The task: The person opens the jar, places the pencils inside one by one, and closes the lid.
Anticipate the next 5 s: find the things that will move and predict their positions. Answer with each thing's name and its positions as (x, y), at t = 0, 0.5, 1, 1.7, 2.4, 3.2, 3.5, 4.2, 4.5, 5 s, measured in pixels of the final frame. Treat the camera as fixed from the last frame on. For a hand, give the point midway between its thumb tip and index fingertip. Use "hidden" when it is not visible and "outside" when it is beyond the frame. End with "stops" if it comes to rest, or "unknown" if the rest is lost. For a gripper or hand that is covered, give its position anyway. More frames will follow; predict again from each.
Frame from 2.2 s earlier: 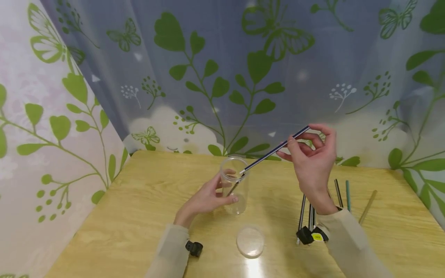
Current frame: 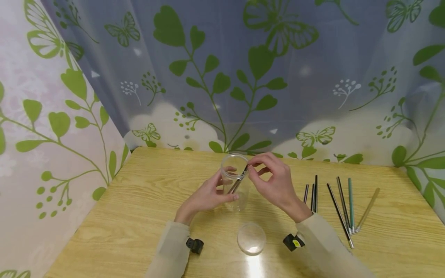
dark blue striped pencil: (306, 195) (306, 195) (306, 195) (306, 195) (306, 195) (302, 214) (301, 214) (303, 205) (302, 200) (308, 186)
right hand: (249, 165) (247, 165) (247, 169) (269, 174) (290, 182) (296, 194) (295, 193) (298, 187) (298, 181) (308, 171)

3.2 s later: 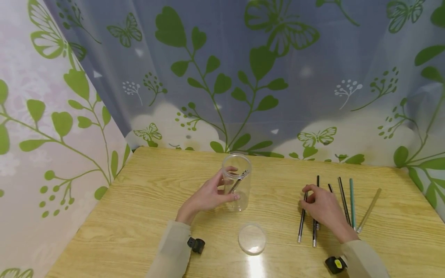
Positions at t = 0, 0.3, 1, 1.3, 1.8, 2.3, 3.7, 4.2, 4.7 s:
dark blue striped pencil: (303, 215) (302, 214) (304, 205) (303, 201) (309, 186) (312, 174) (298, 142) (286, 140) (269, 146)
right hand: (297, 194) (296, 194) (299, 187) (299, 181) (309, 171) (315, 163) (304, 137) (291, 136) (275, 142)

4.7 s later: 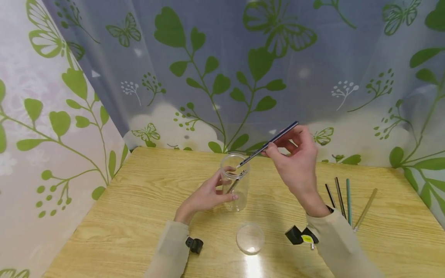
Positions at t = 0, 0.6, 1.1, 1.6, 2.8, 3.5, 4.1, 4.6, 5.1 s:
dark blue striped pencil: (267, 145) (256, 153) (255, 154) (257, 153) (237, 174) (235, 181) stops
right hand: (273, 142) (265, 143) (266, 140) (268, 137) (245, 159) (241, 164) (241, 168) (246, 170) (252, 170)

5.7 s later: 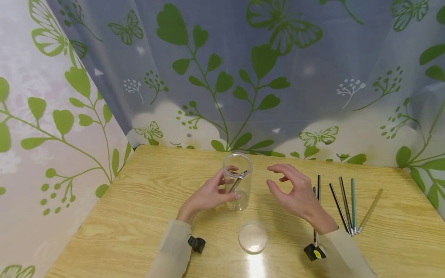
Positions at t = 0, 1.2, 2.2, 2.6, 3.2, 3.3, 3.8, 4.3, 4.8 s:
black pencil with silver end: (341, 215) (341, 215) (343, 216) (343, 217) (343, 210) (342, 209) (340, 197) (339, 190) (332, 178)
right hand: (266, 174) (316, 186) (330, 198) (329, 198) (332, 189) (332, 187) (335, 176) (336, 171) (331, 168)

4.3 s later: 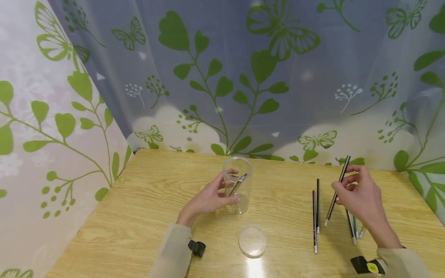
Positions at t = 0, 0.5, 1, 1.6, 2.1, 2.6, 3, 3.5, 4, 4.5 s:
black pencil with silver end: (337, 191) (331, 179) (322, 174) (312, 173) (300, 167) (299, 156) (297, 150) (287, 144) (270, 149) (251, 163)
right hand: (335, 174) (330, 171) (324, 162) (320, 154) (312, 146) (315, 141) (317, 135) (308, 128) (286, 131) (263, 146)

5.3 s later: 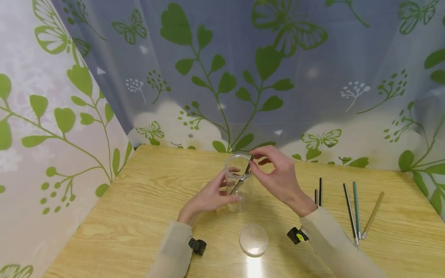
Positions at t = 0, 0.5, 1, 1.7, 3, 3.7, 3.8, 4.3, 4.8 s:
black pencil with silver end: (246, 171) (246, 176) (246, 178) (248, 182) (241, 183) stops
right hand: (251, 158) (250, 162) (249, 165) (249, 164) (252, 171) (272, 176) (276, 177) (292, 182) (303, 188)

